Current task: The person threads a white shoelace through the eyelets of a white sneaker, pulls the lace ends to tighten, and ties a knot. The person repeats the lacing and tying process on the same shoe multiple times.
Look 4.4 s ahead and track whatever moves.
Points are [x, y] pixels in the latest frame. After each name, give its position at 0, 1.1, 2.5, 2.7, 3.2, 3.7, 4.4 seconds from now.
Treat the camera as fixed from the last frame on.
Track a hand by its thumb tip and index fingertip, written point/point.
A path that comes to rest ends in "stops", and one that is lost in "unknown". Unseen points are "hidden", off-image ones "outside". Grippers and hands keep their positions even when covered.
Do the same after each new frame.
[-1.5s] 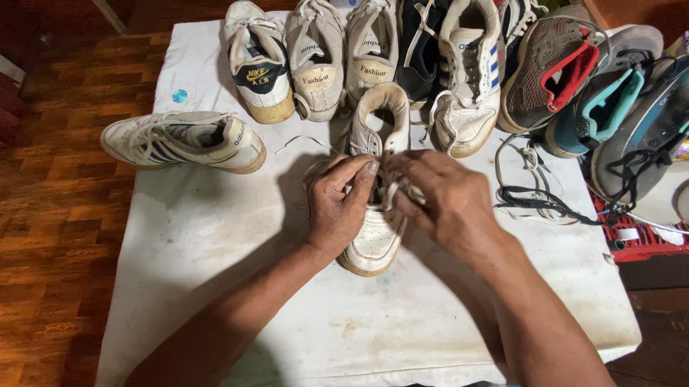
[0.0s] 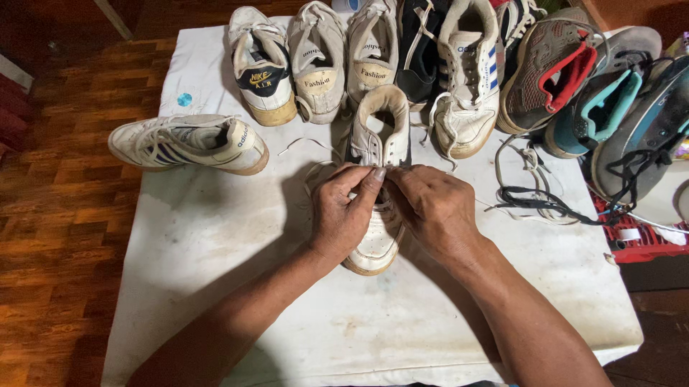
white shoelace: [380, 199] [366, 203] [361, 202] stops
left hand: [381, 173]/[380, 172] [379, 118]/[368, 131] [366, 116]/[360, 135] [366, 116]/[360, 135] [370, 115]/[362, 130] stops
right hand: [392, 190]/[393, 176] [381, 217]/[372, 193] [378, 214]/[369, 195] [380, 210]/[368, 192] [377, 208]/[370, 192] [375, 197]/[387, 189] [364, 209]/[364, 192]

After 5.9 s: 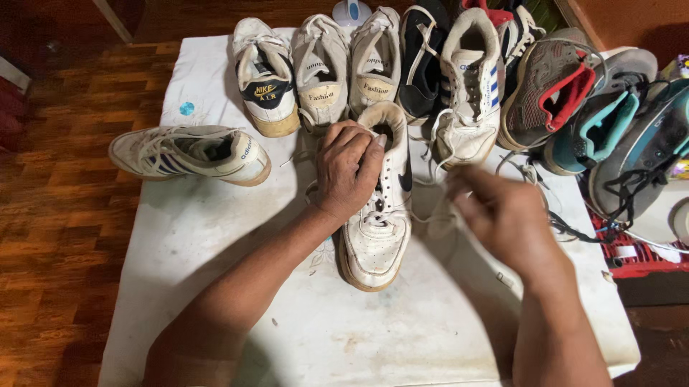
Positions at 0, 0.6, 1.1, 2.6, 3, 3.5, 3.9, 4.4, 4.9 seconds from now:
left hand: [382, 141]/[375, 146] [383, 143]/[375, 144] [383, 144]/[374, 147] [346, 199]/[357, 197] [362, 208]/[369, 202] [388, 184]/[382, 184] [373, 181]/[364, 184] [365, 177]/[354, 174] [341, 170]/[335, 165]
right hand: [457, 195]/[453, 177] [402, 219]/[403, 204] [456, 201]/[446, 203] [427, 208]/[417, 187] [401, 223]/[392, 206] [400, 225]/[399, 205] [402, 224]/[400, 201] [411, 207]/[414, 182] [410, 195]/[412, 181]

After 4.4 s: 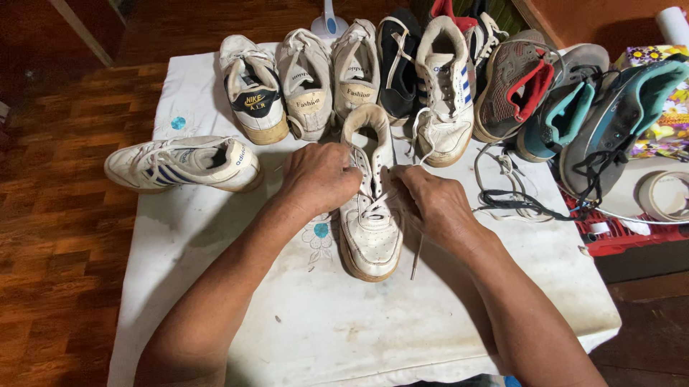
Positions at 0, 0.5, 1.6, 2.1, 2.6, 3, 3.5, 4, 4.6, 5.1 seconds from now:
white shoelace: [372, 204] [373, 202] [379, 204] [385, 206] [385, 204] [385, 203] [399, 191] [419, 183] [416, 189] [409, 153]
left hand: [351, 173]/[342, 172] [329, 169]/[323, 165] [355, 150]/[361, 136] [384, 160]/[384, 152] [385, 162]/[384, 155] [386, 163]/[383, 158] [395, 202]/[385, 198] [382, 175]/[378, 155] [416, 199]/[412, 183] [377, 136]/[376, 136]
right hand: [397, 199]/[397, 175] [395, 188]/[396, 174] [395, 188]/[402, 178] [401, 207]/[408, 191] [407, 203]/[397, 192] [398, 203]/[398, 190] [409, 190]/[408, 176] [440, 178]/[433, 174] [425, 186]/[420, 179] [433, 182]/[438, 191]

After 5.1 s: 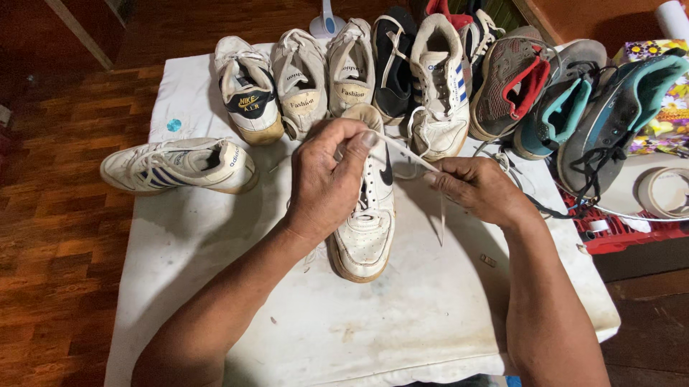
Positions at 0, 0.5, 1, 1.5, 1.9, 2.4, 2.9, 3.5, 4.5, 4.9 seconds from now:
white shoelace: [404, 153] [429, 193] [438, 204] [422, 185] [409, 175] [403, 174] [401, 180] [389, 199] [379, 213] [377, 214]
left hand: [369, 136]/[369, 137] [412, 197]/[407, 203] [393, 164]/[390, 153] [407, 191]/[409, 167] [393, 182]/[397, 170] [396, 178]/[393, 173] [393, 183]/[394, 170] [369, 182]/[367, 167] [362, 178]/[369, 169] [366, 178]/[367, 173]
right hand: [430, 181]/[435, 190] [457, 150]/[458, 160] [471, 176]/[442, 166] [503, 173]/[460, 185] [425, 179]/[429, 149] [415, 182]/[419, 165] [407, 183]/[410, 170] [399, 201]/[400, 190] [397, 206]/[394, 191] [397, 204]/[399, 196]

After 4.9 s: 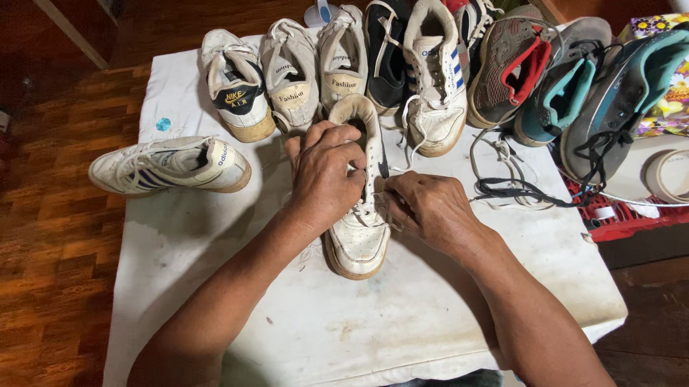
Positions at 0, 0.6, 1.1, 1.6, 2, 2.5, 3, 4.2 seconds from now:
white shoelace: [370, 210] [371, 210] [372, 209] [374, 210] [379, 208] [371, 194] [345, 178] [347, 201]
left hand: [358, 174]/[359, 168] [360, 192]/[362, 189] [360, 197]/[369, 185] [361, 196]/[368, 193] [361, 202]/[366, 197] [345, 172]/[352, 165] [277, 96]/[282, 95] [300, 111]/[305, 115]
right hand: [391, 199]/[392, 190] [378, 206]/[383, 193] [381, 198]/[386, 189] [396, 191]/[390, 157] [386, 195]/[375, 165] [387, 196]/[380, 166] [383, 194]/[375, 161] [360, 198]/[357, 201]

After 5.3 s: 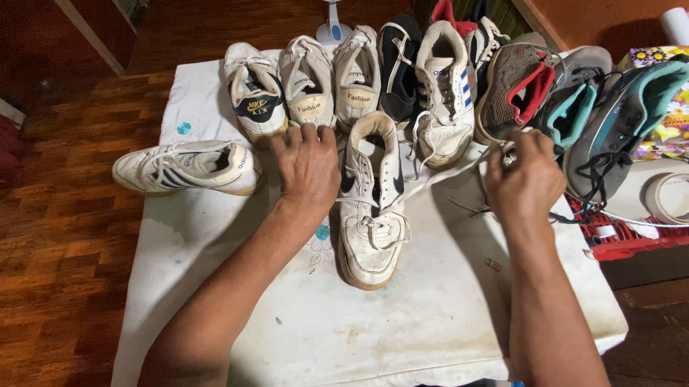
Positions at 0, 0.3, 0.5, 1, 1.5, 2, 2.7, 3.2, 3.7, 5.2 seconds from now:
white shoelace: [382, 210] [379, 215] [375, 216] [373, 217] [366, 204] [369, 204] [372, 222] [372, 221] [368, 213] [377, 210]
left hand: [323, 157]/[323, 141] [353, 185]/[352, 180] [346, 204]/[348, 194] [343, 210]/[346, 209] [299, 163]/[299, 160] [294, 154]/[291, 145] [358, 187]/[373, 162] [352, 200]/[361, 185] [334, 184]/[334, 178] [330, 190]/[328, 183]
right hand: [501, 147]/[506, 134] [408, 204]/[399, 191] [395, 218]/[390, 200] [393, 211]/[393, 200] [396, 213]/[395, 201] [399, 213]/[397, 203] [396, 217]/[395, 203] [396, 218]/[394, 203] [396, 218]/[394, 203] [439, 202]/[428, 201]

